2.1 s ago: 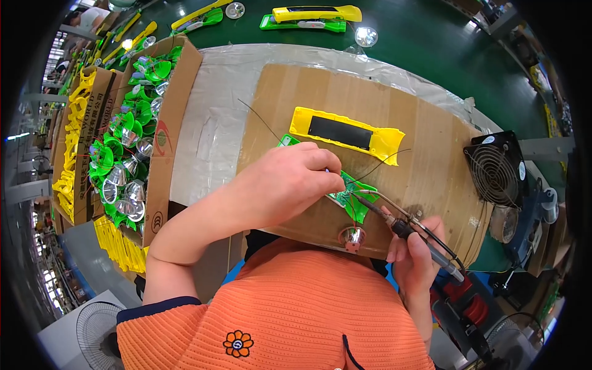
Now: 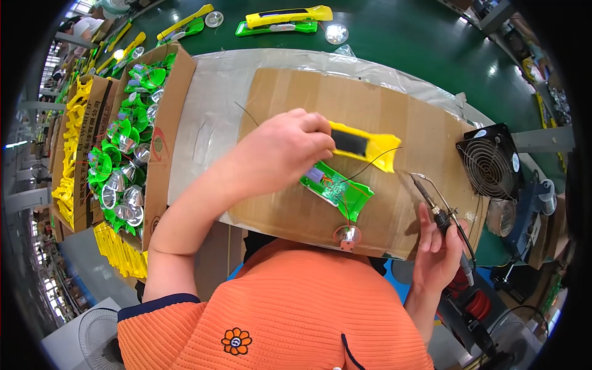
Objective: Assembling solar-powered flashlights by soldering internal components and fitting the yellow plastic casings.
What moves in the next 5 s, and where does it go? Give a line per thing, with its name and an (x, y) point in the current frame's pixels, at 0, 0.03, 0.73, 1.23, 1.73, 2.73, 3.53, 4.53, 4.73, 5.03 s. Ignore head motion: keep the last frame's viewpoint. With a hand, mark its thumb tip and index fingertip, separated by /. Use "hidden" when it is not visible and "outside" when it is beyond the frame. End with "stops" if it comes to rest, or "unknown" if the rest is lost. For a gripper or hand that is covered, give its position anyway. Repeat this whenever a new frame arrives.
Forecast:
soldering iron: (442, 220) (444, 220) (423, 196) (421, 213) (416, 210) (439, 218) (428, 215) (430, 224) stops
yellow casing with solar panel: (353, 144) (357, 150) (364, 160) (389, 190) (389, 190) (393, 194) (388, 189) (397, 196) stops
left hand: (324, 159)/(329, 147) (332, 160)/(338, 146) (326, 152)/(328, 143) (364, 169)/(365, 170) (364, 170)/(363, 167) (358, 169)/(356, 166) (368, 205)/(374, 200) (371, 198)/(371, 196) stops
right hand: (453, 226)/(451, 226) (456, 225)/(453, 227) (430, 200)/(434, 199) (430, 217)/(437, 214) (422, 216)/(430, 212) (446, 222)/(449, 219) (440, 221)/(437, 219) (436, 229)/(445, 226) stops

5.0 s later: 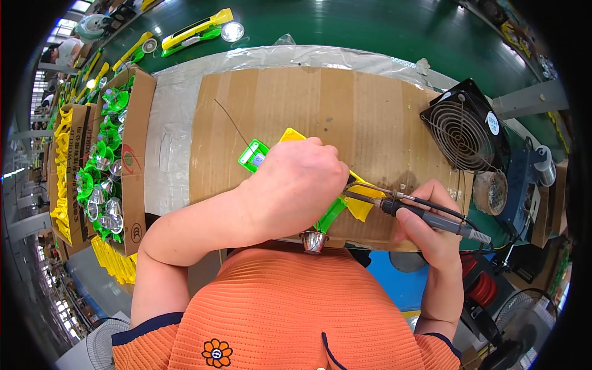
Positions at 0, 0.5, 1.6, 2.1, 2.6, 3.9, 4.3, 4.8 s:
soldering iron: (393, 206) (422, 210) (398, 220) (373, 234) (362, 233) (413, 204) (419, 199) (413, 195)
yellow casing with solar panel: (350, 179) (351, 184) (304, 146) (304, 146) (304, 146) (310, 149) (298, 172) (255, 18)
green flashlight body with circuit board: (326, 215) (326, 215) (326, 215) (326, 215) (326, 215) (326, 215) (314, 192) (259, 29)
left hand: (324, 184)/(321, 183) (320, 186)/(320, 182) (225, 139)/(217, 141) (273, 196)/(279, 192) (276, 193)/(279, 187) (275, 148)/(285, 132) (266, 186)/(282, 152) (237, 43)/(249, 10)
right hand: (400, 211)/(412, 206) (433, 215)/(435, 214) (414, 226)/(414, 221) (383, 239)/(393, 233) (370, 236)/(381, 233) (424, 207)/(422, 206) (431, 207)/(429, 204) (425, 203)/(423, 203)

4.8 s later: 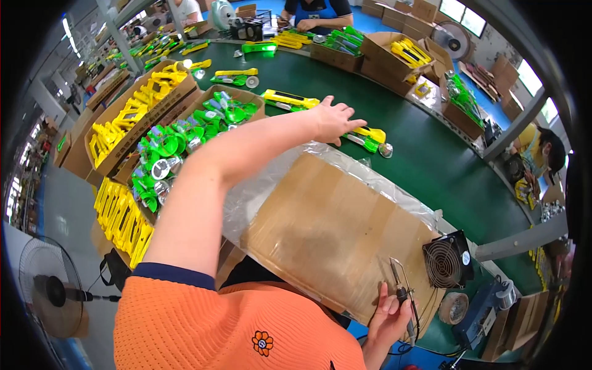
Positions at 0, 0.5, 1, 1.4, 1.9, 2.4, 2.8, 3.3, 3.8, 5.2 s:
soldering iron: (402, 293) (411, 280) (407, 276) (408, 274) (412, 288) (419, 307) (419, 308) (423, 306) (422, 300) (386, 311)
yellow casing with solar panel: (361, 131) (343, 121) stops
green flashlight body with circuit board: (359, 141) (333, 130) stops
bunch of yellow casings: hidden (113, 214) (122, 208) (108, 216) (91, 149) (353, 217) (367, 208) stops
yellow casing with solar panel: hidden hidden hidden hidden hidden (323, 232) (342, 241) stops
green flashlight body with circuit board: hidden hidden hidden hidden hidden hidden hidden hidden (152, 141) (330, 260)
left hand: (340, 140)/(361, 122) (124, 213)/(117, 186) (139, 229)/(121, 194) (116, 217)/(96, 207) (111, 164)/(95, 143) (338, 236)/(383, 205) (316, 251)/(350, 218) (304, 223)/(313, 196) (143, 150)/(155, 134) (313, 264)/(322, 260)
right hand: (409, 300)/(407, 300) (421, 290)/(411, 294) (420, 290)/(408, 290) (420, 288)/(409, 292) (421, 292)/(411, 298) (425, 314)/(420, 318) (423, 315)/(419, 318) (429, 315)/(418, 323) (430, 306)/(418, 315) (393, 315)/(395, 313)

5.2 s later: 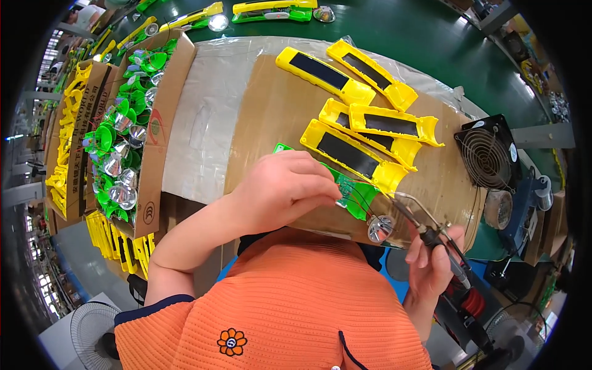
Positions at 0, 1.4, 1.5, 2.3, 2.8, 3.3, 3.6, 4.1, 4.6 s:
soldering iron: (431, 239) (394, 218) (399, 218) (439, 219) (423, 208) (418, 208) (410, 207) (407, 207) (412, 206)
yellow casing with solar panel: (352, 155) (352, 155) (352, 155) (352, 155) (352, 155) (381, 186) stops
green flashlight body with circuit board: (340, 189) (367, 213) stops
left hand: (321, 202)/(330, 195) (320, 198)/(320, 192) (320, 198)/(320, 192) (369, 231)/(378, 219) (312, 154)/(317, 144) (346, 172)/(351, 170) (349, 168)/(351, 167) stops
right hand: (442, 245)/(442, 237) (404, 221)/(412, 218) (410, 222)/(417, 218) (452, 222)/(451, 221) (432, 213)/(435, 208) (429, 212)/(434, 209) (420, 212)/(427, 207) (414, 212)/(422, 208) (421, 211)/(427, 206)

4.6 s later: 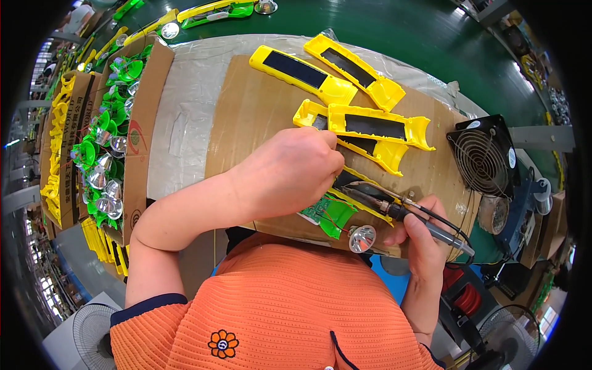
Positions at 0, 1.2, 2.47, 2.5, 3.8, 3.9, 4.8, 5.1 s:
soldering iron: (398, 212) (411, 220) (411, 234) (413, 233) (407, 213) (406, 214) (470, 254) (423, 211)
left hand: (330, 173)/(328, 172) (345, 204)/(349, 197) (348, 194)/(338, 193) (348, 194)/(338, 192) (343, 184)/(336, 185) unknown
right hand: (407, 218)/(414, 213) (425, 229)/(423, 224) (417, 237)/(427, 235) (419, 238)/(428, 235) (414, 219)/(427, 215) (414, 220)/(426, 216) (477, 262)/(473, 263) (434, 220)/(433, 218)

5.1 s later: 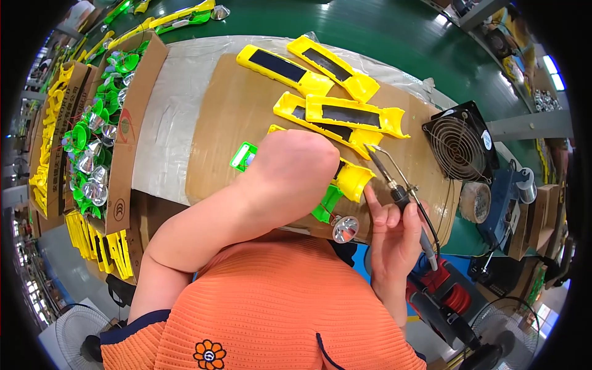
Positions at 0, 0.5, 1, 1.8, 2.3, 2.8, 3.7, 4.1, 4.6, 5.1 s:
soldering iron: (401, 197) (405, 203) (391, 219) (361, 226) (355, 224) (359, 218) (417, 206) (425, 207) (423, 210) (433, 211)
yellow casing with solar panel: (341, 172) (330, 159) (312, 149) (312, 149) (312, 149) (312, 149) (312, 169) (290, 128) outside outside
green flashlight body with circuit board: (324, 202) (324, 202) (324, 202) (324, 202) (324, 202) (324, 202) (324, 202) (287, 150) outside (254, 0)
left hand: (322, 166)/(313, 167) (303, 154)/(298, 154) (244, 192)/(252, 179) (279, 191)/(279, 186) (277, 190)/(277, 186) unknown
right hand: (413, 205)/(412, 203) (418, 210)/(417, 211) (403, 225)/(403, 221) (374, 230)/(381, 225) (365, 229)/(375, 223) (369, 219)/(379, 215) (429, 210)/(425, 218) (437, 215)/(433, 216) (432, 216)/(431, 218) (441, 217)/(429, 228)

